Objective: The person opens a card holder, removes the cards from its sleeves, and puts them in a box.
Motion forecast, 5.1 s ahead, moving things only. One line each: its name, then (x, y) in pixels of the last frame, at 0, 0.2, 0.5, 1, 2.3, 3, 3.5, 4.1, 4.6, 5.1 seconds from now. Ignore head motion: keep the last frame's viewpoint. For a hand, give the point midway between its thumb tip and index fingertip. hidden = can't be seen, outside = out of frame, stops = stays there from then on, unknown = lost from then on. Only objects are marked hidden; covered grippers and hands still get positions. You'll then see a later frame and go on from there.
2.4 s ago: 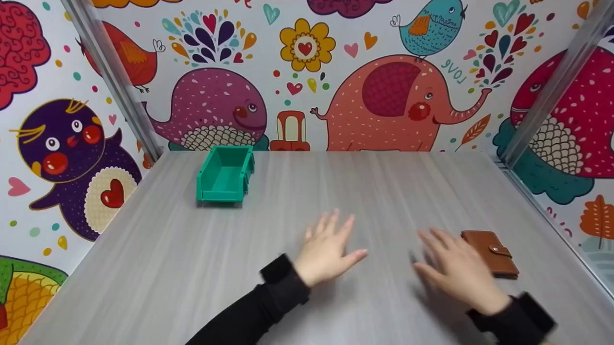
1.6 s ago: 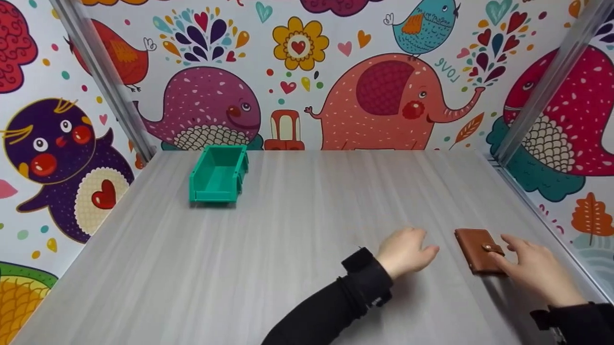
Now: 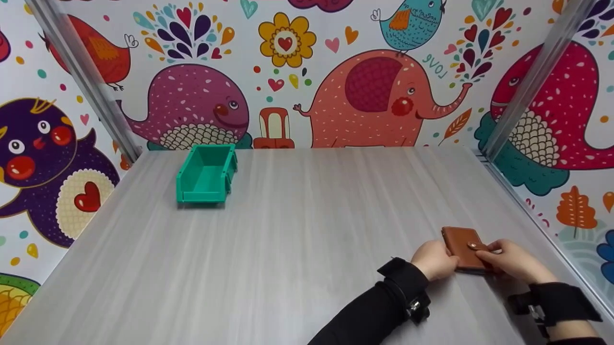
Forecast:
brown leather card holder: (465, 248) (462, 247) (453, 238) (415, 217) (337, 217) (330, 228) stops
right hand: (481, 257) (477, 260) (467, 250) (426, 232) (351, 226) (344, 236) (344, 236) (344, 238) (346, 236) (337, 230)

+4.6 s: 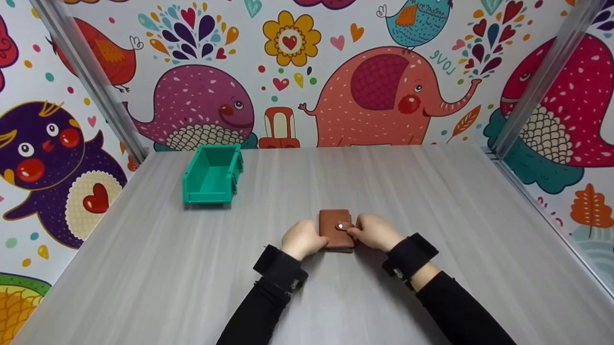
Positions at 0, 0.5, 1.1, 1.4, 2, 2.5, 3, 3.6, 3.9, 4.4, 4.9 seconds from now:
right hand: (353, 236) (344, 230) (341, 230) (342, 231) (342, 231) (346, 228) (345, 229) (345, 229) (347, 229) (356, 222) (362, 225)

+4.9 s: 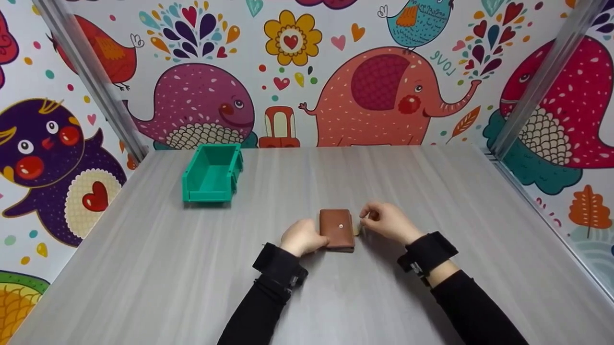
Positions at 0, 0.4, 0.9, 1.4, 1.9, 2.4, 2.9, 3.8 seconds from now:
left hand: (322, 246) (322, 248) (322, 247) (322, 247) (322, 248) (323, 248) (321, 244) (347, 245)
right hand: (362, 224) (366, 226) (368, 230) stops

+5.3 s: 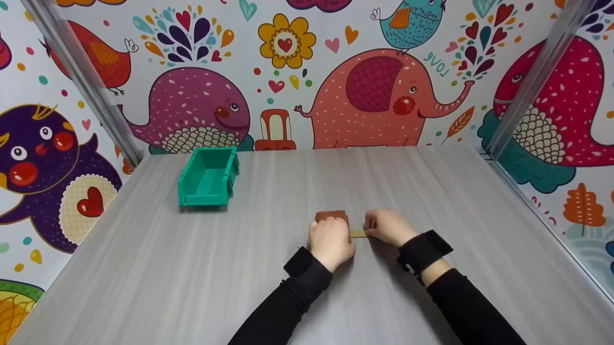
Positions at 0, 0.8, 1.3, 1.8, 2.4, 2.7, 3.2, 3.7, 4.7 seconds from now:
brown leather card holder: (333, 218) (335, 220) (337, 230) (333, 231) (327, 231) (326, 231) (324, 232) (322, 233) (319, 234)
left hand: (347, 244) (340, 236) (333, 233) (324, 233) (306, 232) (301, 231) (298, 234) (291, 237) (284, 246)

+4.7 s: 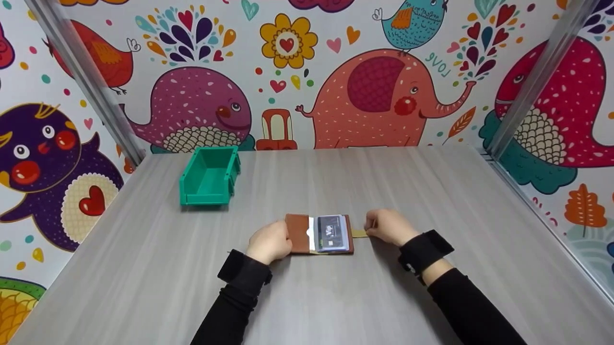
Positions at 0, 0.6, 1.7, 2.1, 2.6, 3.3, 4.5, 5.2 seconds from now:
left hand: (285, 245) (289, 247) (289, 248) (289, 248) (289, 247) (289, 247) (315, 236) (314, 241)
right hand: (369, 236) (370, 235) (354, 230) (346, 233) stops

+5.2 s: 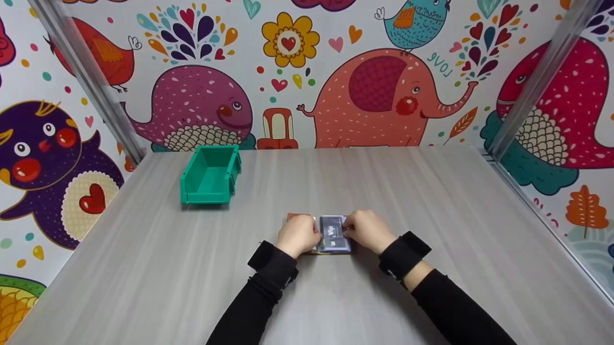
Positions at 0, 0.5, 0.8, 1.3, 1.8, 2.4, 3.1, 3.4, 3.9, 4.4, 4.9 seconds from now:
black VIP card: (332, 232) (332, 232) (332, 232) (332, 232) (332, 233) (331, 232) (329, 231) (326, 231) (321, 231) (319, 231) (314, 230)
left hand: (315, 240) (315, 240) (319, 241) (322, 241) (322, 241) (321, 241) (319, 240) (315, 241) (310, 240) (308, 242) (299, 240)

